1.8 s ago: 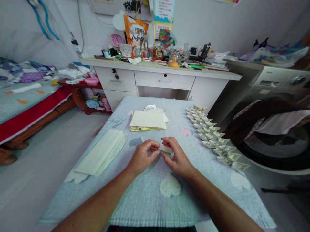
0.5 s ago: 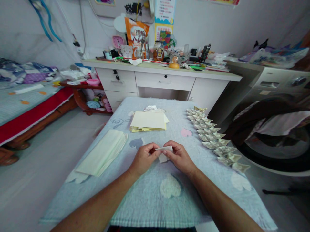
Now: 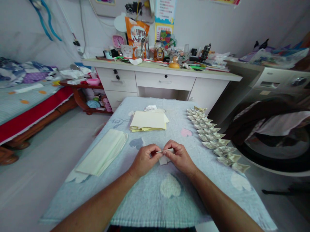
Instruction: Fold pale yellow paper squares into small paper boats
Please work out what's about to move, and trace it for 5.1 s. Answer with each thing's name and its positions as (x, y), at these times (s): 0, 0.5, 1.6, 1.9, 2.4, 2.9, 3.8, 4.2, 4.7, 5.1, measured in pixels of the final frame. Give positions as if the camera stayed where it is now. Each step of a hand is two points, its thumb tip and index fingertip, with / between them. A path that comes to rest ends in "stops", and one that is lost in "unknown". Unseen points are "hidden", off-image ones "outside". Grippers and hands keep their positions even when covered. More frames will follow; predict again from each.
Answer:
pale yellow folded paper: (165, 155) (165, 156) (162, 152) (162, 153) (160, 150) (163, 154) (162, 153) (160, 150) (162, 153) (160, 154)
left hand: (162, 153)/(161, 156) (161, 152)/(160, 156) (159, 152)/(161, 153) (160, 154)/(164, 151) (160, 153)/(162, 148) (162, 159)/(164, 154) (162, 157)/(166, 151) (160, 154)/(162, 148) stops
right hand: (163, 151)/(164, 153) (168, 147)/(170, 150) (166, 149)/(169, 154) (166, 149)/(169, 155) (167, 148)/(169, 153) (166, 149)/(168, 154) (167, 148)/(171, 155) (167, 151)/(170, 154) (166, 159)/(163, 148) (162, 161)/(161, 157)

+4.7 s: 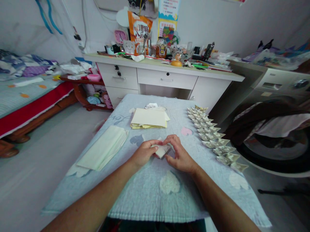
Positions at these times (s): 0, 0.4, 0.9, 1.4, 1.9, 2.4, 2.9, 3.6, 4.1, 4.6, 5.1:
left hand: (160, 148)/(164, 144) (159, 149)/(164, 144) (160, 151)/(164, 143) (156, 151)/(160, 141) (159, 155)/(161, 152) (156, 157)/(162, 154) (159, 154)/(159, 156) (158, 153)/(158, 154) stops
right hand: (166, 156)/(163, 146) (162, 158)/(161, 154) (167, 156)/(160, 153) (164, 153)/(162, 154) (166, 153)/(164, 155) (167, 156)/(165, 157) (168, 156)/(165, 154) (169, 154)/(167, 154) (169, 151)/(169, 153) (164, 153)/(164, 153) (164, 152)/(166, 154)

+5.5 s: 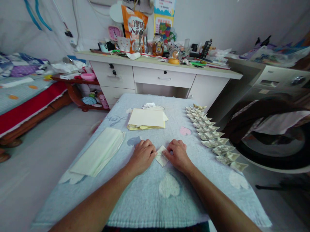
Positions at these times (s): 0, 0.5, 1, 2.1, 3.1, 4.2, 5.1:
left hand: (156, 153)/(155, 155) (156, 153)/(153, 155) (155, 151)/(154, 155) (160, 162)/(163, 160) (160, 162)/(165, 158) (161, 163)/(164, 159) (157, 153)/(156, 153)
right hand: (163, 151)/(167, 154) (165, 151)/(168, 154) (166, 151)/(169, 154) (166, 150)/(169, 154) (174, 150)/(173, 150) (173, 151)/(171, 143) (160, 152)/(161, 152)

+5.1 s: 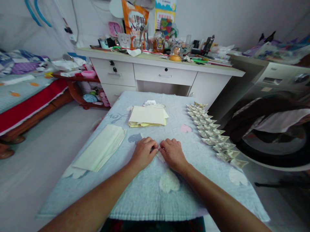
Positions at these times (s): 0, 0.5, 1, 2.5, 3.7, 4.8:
pale yellow folded paper: (160, 153) (159, 153) (159, 152) (163, 143) (160, 149) (159, 148)
right hand: (160, 149)/(161, 149) (159, 149)/(161, 148) (160, 150)/(161, 148) (164, 149)/(165, 145) (166, 153)/(163, 153) (164, 147)/(167, 150)

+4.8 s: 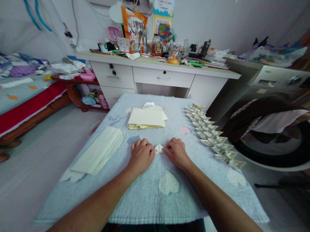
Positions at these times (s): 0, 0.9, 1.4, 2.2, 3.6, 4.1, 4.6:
left hand: (154, 150)/(153, 153) (154, 150)/(152, 151) (160, 157)/(163, 155) (159, 157)/(163, 154) (151, 152)/(150, 151) stops
right hand: (163, 149)/(166, 151) (164, 148)/(167, 150) (167, 147)/(168, 150) (166, 149)/(169, 147) (159, 150)/(162, 150) (155, 151)/(160, 150) (158, 151)/(161, 149)

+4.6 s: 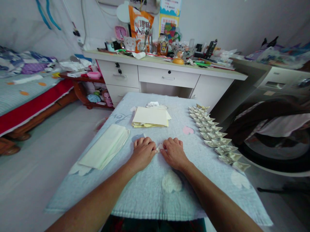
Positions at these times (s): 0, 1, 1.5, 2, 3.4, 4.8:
left hand: (156, 151)/(155, 151) (156, 150)/(155, 151) (156, 150)/(155, 151) (156, 150)/(157, 147) (162, 151)/(162, 142) (162, 146)/(160, 140)
right hand: (161, 149)/(164, 148) (160, 149)/(164, 148) (170, 149)/(169, 146) (164, 153)/(163, 146) (162, 149)/(163, 146) (166, 145)/(163, 143)

